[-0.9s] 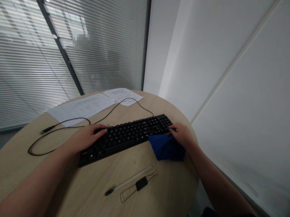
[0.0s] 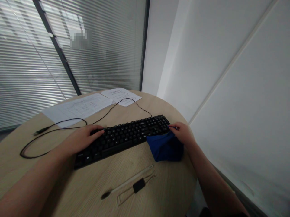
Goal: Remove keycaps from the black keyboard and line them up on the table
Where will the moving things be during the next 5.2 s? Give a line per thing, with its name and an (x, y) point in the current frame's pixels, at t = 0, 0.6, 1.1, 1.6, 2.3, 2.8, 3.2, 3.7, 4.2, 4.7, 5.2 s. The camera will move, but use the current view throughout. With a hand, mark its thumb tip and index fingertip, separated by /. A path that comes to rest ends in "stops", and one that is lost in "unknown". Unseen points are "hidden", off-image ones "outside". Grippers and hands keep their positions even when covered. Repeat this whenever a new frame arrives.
blue cleaning cloth: (165, 148) (166, 147) (166, 146) (167, 147) (167, 145) (170, 136) (190, 127) (178, 139) (179, 141) (181, 141) (183, 146)
left hand: (105, 130)/(105, 130) (104, 131)/(105, 130) (104, 131)/(105, 130) (104, 131)/(105, 130) (104, 131)/(105, 130) (101, 128)/(102, 129) (98, 126)/(97, 128) (103, 130)/(104, 128) (115, 135)/(115, 124) (118, 137)/(119, 126) (118, 137)/(119, 126)
right hand: (170, 128)/(168, 127) (172, 128)/(169, 128) (174, 126)/(171, 125) (174, 128)/(172, 127) (177, 122)/(176, 121) (192, 112)/(192, 108) (211, 90)/(212, 85) (167, 113)/(167, 113) (165, 115)/(164, 115) (167, 118)/(167, 121) (175, 128)/(174, 131)

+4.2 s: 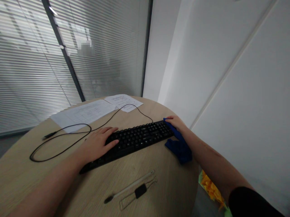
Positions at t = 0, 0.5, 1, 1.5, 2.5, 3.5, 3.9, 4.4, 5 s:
blue cleaning cloth: (180, 146) (182, 147) (184, 152) (184, 150) (186, 155) (182, 149) (183, 150) (184, 153) (184, 149)
right hand: (166, 121)/(165, 120) (169, 124)/(168, 126) (176, 133)/(175, 136) (167, 122)/(167, 125) (176, 135)/(176, 137) (159, 125)/(158, 125) (161, 128)/(160, 128) (165, 133)/(163, 131) (174, 135)/(175, 134)

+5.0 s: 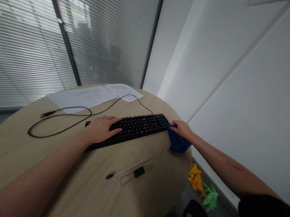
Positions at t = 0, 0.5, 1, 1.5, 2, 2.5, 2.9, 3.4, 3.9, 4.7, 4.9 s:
blue cleaning cloth: (178, 141) (179, 142) (179, 148) (178, 147) (178, 145) (179, 148) (177, 152) (174, 149) (170, 150) (146, 143) (147, 144)
left hand: (122, 129)/(123, 119) (121, 129)/(122, 119) (122, 129)/(122, 119) (122, 129)/(122, 119) (111, 122)/(110, 120) (111, 122)/(111, 121) (111, 122)/(110, 121) (110, 123)/(110, 122) (111, 122)/(110, 122) (109, 122)/(108, 123) (109, 122)/(107, 124)
right hand: (170, 128)/(171, 128) (168, 128)/(170, 128) (155, 133)/(157, 132) (164, 130)/(162, 131) (161, 131)/(162, 129) (151, 134)/(154, 132) (143, 136)/(145, 134) (154, 133)/(154, 133) (140, 138)/(140, 138) (84, 151)/(87, 150) (82, 152)/(88, 149)

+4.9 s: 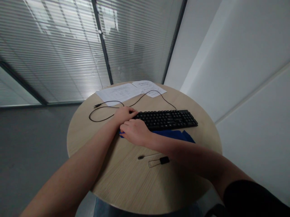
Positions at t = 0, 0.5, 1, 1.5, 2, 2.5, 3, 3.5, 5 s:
blue cleaning cloth: (171, 135) (164, 140) (193, 142) (193, 140) (196, 139) (197, 141) (198, 142) (198, 145) (115, 116)
left hand: (138, 112)/(136, 114) (137, 112)/(136, 113) (137, 111)/(136, 113) (137, 111)/(136, 113) (138, 111)/(136, 113) (138, 111)/(137, 113) (138, 111)/(136, 113) (138, 111)/(136, 113) (102, 65)/(104, 63)
right hand: (121, 133)/(124, 131) (150, 131)/(153, 129) (178, 123)/(180, 122) (173, 108)/(173, 107) (171, 111)/(169, 111) (174, 115)/(171, 114) (179, 121)/(175, 122) (182, 125)/(178, 127) (178, 107)/(174, 105)

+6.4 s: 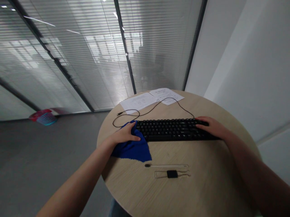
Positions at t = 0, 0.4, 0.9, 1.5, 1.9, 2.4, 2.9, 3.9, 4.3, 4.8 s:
blue cleaning cloth: (133, 148) (133, 150) (134, 153) (134, 133) (135, 137) (125, 148) (137, 126) (167, 117) (174, 115) (155, 124)
left hand: (140, 138)/(139, 123) (139, 138)/(136, 131) (137, 140)/(131, 142) (138, 121)/(137, 121) (139, 140)/(137, 131) (129, 137)/(126, 138) (144, 116)/(140, 118) (188, 115)/(183, 116) (196, 115)/(191, 115) (152, 115)/(154, 115)
right hand: (197, 125)/(194, 120) (197, 125)/(194, 120) (196, 125)/(194, 120) (196, 125)/(194, 120) (197, 125)/(194, 120) (197, 124)/(194, 119) (203, 117)/(201, 114) (203, 113)/(201, 112) (203, 112)/(200, 113) (205, 114)/(202, 115)

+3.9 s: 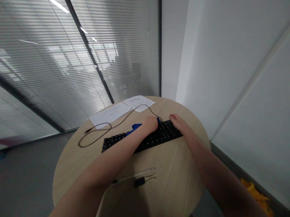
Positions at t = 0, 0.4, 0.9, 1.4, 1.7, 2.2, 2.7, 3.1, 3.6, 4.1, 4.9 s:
blue cleaning cloth: (138, 127) (145, 123) (126, 137) (123, 130) (136, 135) (162, 161) (151, 161) (155, 162) (149, 170) stops
clear toothbrush with dark bristles: (135, 175) (135, 175) (135, 175) (135, 175) (135, 175) (135, 175) (133, 176) (132, 172) (134, 174) (128, 152) (119, 137)
left hand: (156, 121)/(154, 123) (163, 120)/(160, 121) (122, 128)/(126, 127) (122, 113)/(126, 113) (133, 130)/(140, 125) (121, 165)/(122, 166) (115, 178)/(115, 183) (112, 170)/(116, 173) (117, 175)/(118, 176) (114, 151)/(115, 152) (107, 131)/(110, 134)
right hand: (170, 116)/(169, 115) (169, 116)/(169, 117) (171, 117)/(170, 118) (158, 126)/(158, 111) (147, 141)/(144, 127) (172, 149)/(163, 147) (166, 158)/(155, 163) (155, 152)/(153, 153) (142, 177)/(143, 171) (135, 162)/(135, 162) (123, 136)/(119, 136)

